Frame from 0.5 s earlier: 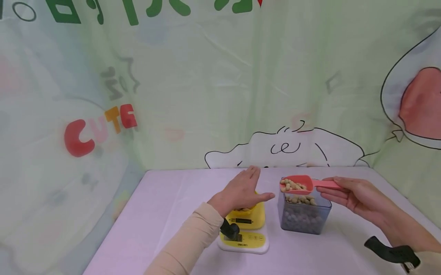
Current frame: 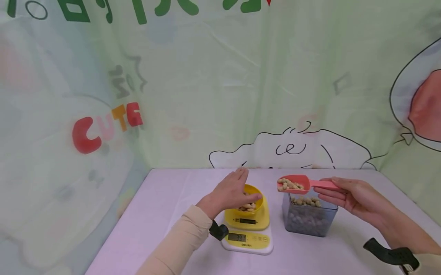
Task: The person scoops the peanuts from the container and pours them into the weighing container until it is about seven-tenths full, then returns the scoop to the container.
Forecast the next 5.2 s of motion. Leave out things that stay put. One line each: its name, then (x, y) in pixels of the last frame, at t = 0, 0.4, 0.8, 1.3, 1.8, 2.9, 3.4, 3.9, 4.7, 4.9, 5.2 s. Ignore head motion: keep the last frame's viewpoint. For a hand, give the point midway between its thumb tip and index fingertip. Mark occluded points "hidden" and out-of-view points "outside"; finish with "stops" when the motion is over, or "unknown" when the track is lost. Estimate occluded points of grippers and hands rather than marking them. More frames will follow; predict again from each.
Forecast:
red plastic scoop: (302, 184) (293, 183) (284, 182) (271, 183) (261, 183) (262, 185) (274, 180) (296, 179) (319, 186) (322, 190) (321, 194)
right hand: (337, 176) (326, 175) (315, 173) (299, 174) (287, 174) (286, 175) (303, 172) (329, 172) (353, 179) (353, 180) (350, 184)

